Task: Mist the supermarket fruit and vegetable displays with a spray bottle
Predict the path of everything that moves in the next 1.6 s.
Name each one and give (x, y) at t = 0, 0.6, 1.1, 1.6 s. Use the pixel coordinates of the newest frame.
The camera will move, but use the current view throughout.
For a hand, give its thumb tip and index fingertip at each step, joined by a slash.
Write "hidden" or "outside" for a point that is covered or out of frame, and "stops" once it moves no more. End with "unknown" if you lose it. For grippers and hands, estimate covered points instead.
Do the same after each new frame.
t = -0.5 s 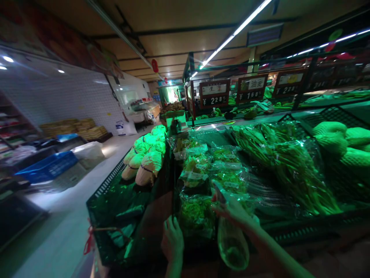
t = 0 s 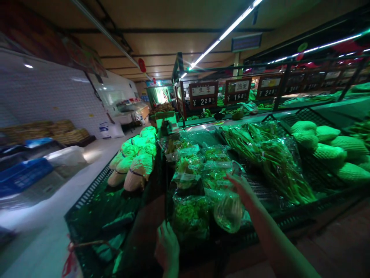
clear plastic spray bottle: (202, 215) (179, 199) (190, 169) (234, 173)
left hand: (167, 224)/(166, 222) (169, 230)/(169, 219) (175, 227)/(170, 223) (166, 225)/(164, 223)

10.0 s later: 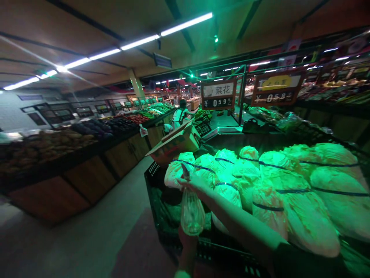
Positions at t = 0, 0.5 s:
clear plastic spray bottle: (191, 206) (205, 221)
right hand: (182, 180)/(181, 177) (191, 189)/(191, 184)

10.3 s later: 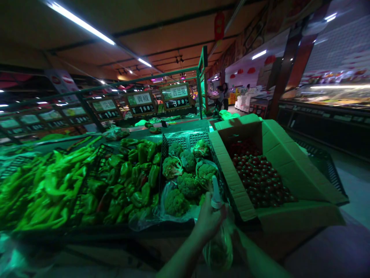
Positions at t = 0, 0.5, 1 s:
clear plastic spray bottle: (218, 236) (187, 200) (197, 224)
left hand: (225, 204)/(217, 202) (194, 176)/(187, 177) (210, 200)/(202, 193)

